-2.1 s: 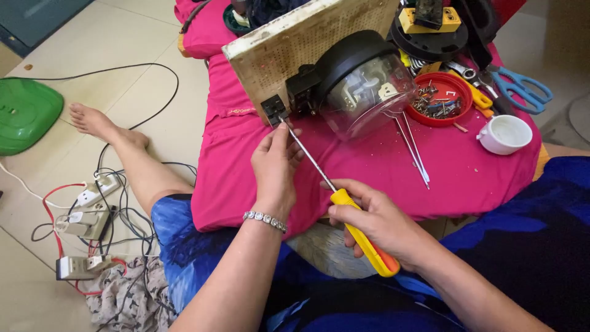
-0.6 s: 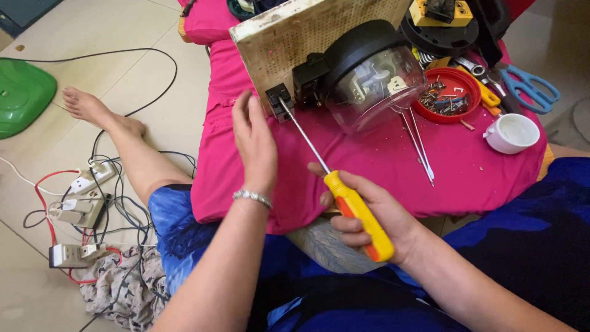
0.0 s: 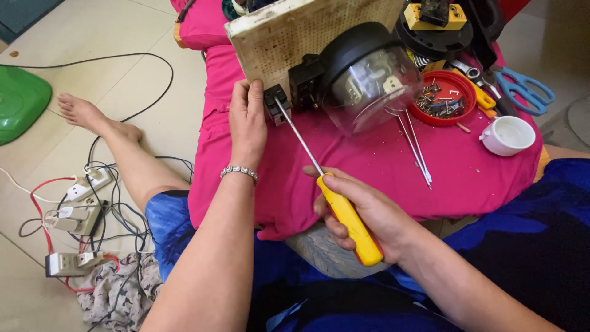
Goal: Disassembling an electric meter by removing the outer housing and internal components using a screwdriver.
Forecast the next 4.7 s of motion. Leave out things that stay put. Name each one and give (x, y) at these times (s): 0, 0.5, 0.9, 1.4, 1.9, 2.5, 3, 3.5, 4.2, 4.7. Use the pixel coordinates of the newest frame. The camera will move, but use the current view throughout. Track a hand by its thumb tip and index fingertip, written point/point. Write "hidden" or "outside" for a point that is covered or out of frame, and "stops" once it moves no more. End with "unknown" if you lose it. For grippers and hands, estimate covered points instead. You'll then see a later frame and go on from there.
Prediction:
yellow and orange handled screwdriver: (327, 183) (342, 177) (345, 175) (349, 185) (340, 188) (336, 185) (351, 190) (357, 189) (358, 180) (356, 179)
electric meter on perforated board: (336, 52) (342, 48) (337, 47) (339, 47) (333, 48) (332, 51) (344, 49) (328, 44) stops
small black circuit breaker with white label: (277, 103) (281, 105) (277, 100) (278, 99) (275, 97) (276, 98) (289, 99) (286, 102) stops
left hand: (258, 82)/(263, 86) (262, 83)/(267, 92) (258, 71)/(262, 85) (257, 66)/(261, 81) (251, 69)/(257, 82) (251, 68)/(257, 81) (265, 70)/(266, 85) (254, 77)/(269, 88) (249, 72)/(265, 75) (250, 74)/(267, 75)
right hand: (330, 177)/(310, 170) (337, 180)/(332, 166) (341, 183)/(337, 171) (345, 195)/(340, 182) (337, 197)/(327, 199) (341, 183)/(318, 182) (353, 191)/(341, 199) (356, 198)/(345, 197) (363, 197)/(354, 182) (364, 187)/(350, 184)

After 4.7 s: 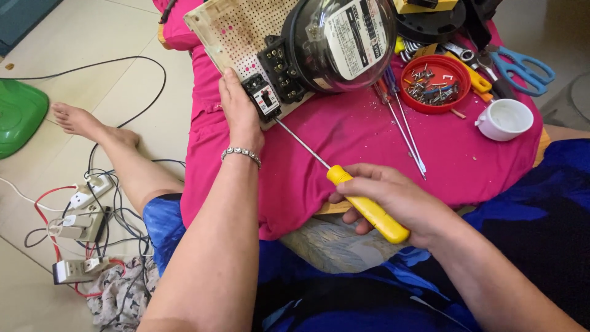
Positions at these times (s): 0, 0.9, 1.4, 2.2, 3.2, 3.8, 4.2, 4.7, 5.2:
yellow and orange handled screwdriver: (337, 175) (329, 176) (330, 179) (329, 188) (331, 189) (340, 186) stops
electric meter on perforated board: (299, 39) (300, 42) (310, 45) (312, 47) (310, 41) (305, 43) stops
small black circuit breaker with white label: (263, 97) (262, 101) (266, 103) (265, 107) stops
left hand: (225, 74)/(244, 74) (228, 68)/(237, 71) (239, 61)/(226, 72) (270, 89)/(242, 76) (274, 83)/(244, 79) (276, 84)/(241, 78) (268, 87)/(244, 83) (278, 86)/(242, 79) (278, 88)/(244, 81)
right hand: (345, 184)/(333, 181) (335, 177)/(328, 175) (327, 195)/(330, 169) (348, 187)/(329, 206) (345, 185)/(327, 197) (341, 209)/(344, 181) (341, 210)/(344, 186) (336, 208)/(346, 186) (340, 209)/(349, 187)

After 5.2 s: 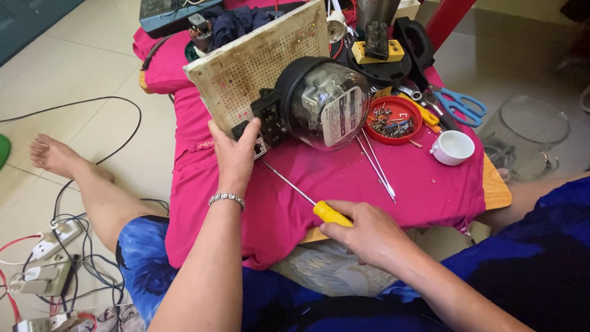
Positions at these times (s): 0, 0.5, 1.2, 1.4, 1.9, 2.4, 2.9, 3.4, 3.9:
left hand: (263, 121)/(230, 116) (264, 123)/(234, 118) (262, 121)/(230, 111) (263, 119)/(231, 107) stops
right hand: (325, 230)/(331, 209) (326, 230)/(331, 208) (326, 227)/(329, 206) (325, 228)/(327, 205) (326, 228)/(320, 210) stops

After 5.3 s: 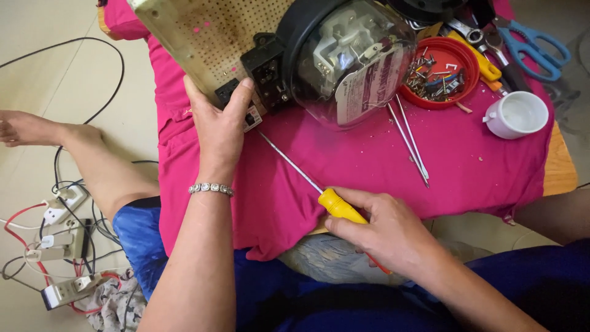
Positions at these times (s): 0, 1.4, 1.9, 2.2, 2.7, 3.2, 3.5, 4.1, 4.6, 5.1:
right hand: (335, 226)/(331, 199) (336, 226)/(331, 201) (336, 227)/(329, 203) (336, 227)/(332, 200) (336, 226)/(330, 201) (334, 228)/(331, 201) (335, 227)/(329, 202) (339, 204)/(324, 230) (326, 219)/(327, 199) (330, 204)/(315, 212)

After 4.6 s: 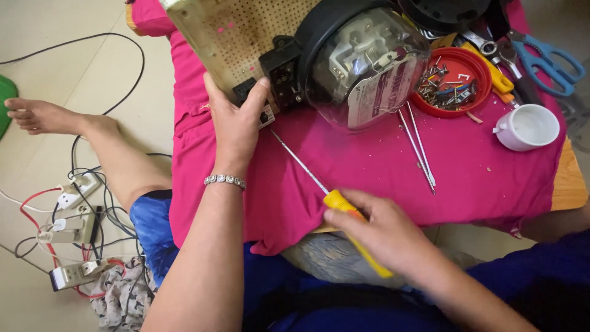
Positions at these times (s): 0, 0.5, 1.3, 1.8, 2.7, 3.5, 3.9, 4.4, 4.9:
yellow and orange handled screwdriver: (335, 200) (328, 203) (326, 196) (334, 193) (333, 192) (309, 162) (307, 167) stops
small black circuit breaker with white label: (256, 104) (258, 104) (253, 106) (257, 112) (237, 140) (239, 145) (282, 150) (296, 155) (297, 149)
left hand: (262, 85)/(230, 62) (265, 87)/(230, 62) (258, 94)/(222, 79) (254, 99)/(222, 85) (232, 124)/(234, 117) (216, 127)/(235, 132) (277, 141)/(279, 125) (302, 143)/(297, 131) (296, 135)/(297, 124)
right hand: (333, 219)/(335, 200) (338, 204)/(322, 211) (329, 211)/(316, 211) (334, 213)/(327, 198) (337, 216)/(336, 184) (320, 175)/(314, 152) (308, 150)/(303, 138) (314, 150)/(311, 141) (319, 143)/(316, 136)

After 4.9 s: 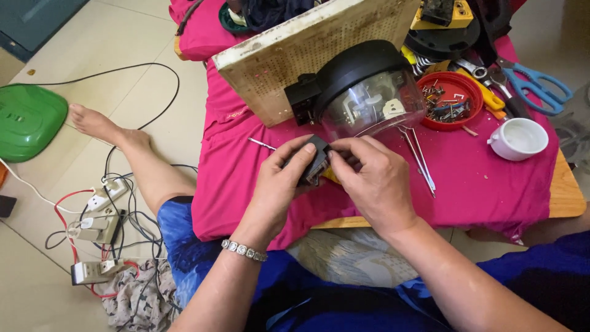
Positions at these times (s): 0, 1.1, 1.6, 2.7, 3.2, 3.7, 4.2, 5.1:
small black circuit breaker with white label: (313, 160) (325, 153) (337, 153) (364, 100) (371, 101) (385, 96) (383, 101) (396, 90)
left hand: (312, 147)/(313, 137) (299, 119)/(339, 142) (311, 113)/(350, 147) (315, 74)/(347, 100) (340, 94)/(353, 88) (345, 103)/(348, 86) (346, 106)/(348, 87) (366, 99)/(363, 78)
right hand: (334, 154)/(332, 147) (468, 98)/(468, 97) (452, 70)/(441, 64) (388, 132)/(382, 86) (383, 135)/(375, 88) (396, 125)/(392, 77) (396, 122)/(391, 81) (406, 109)/(408, 73)

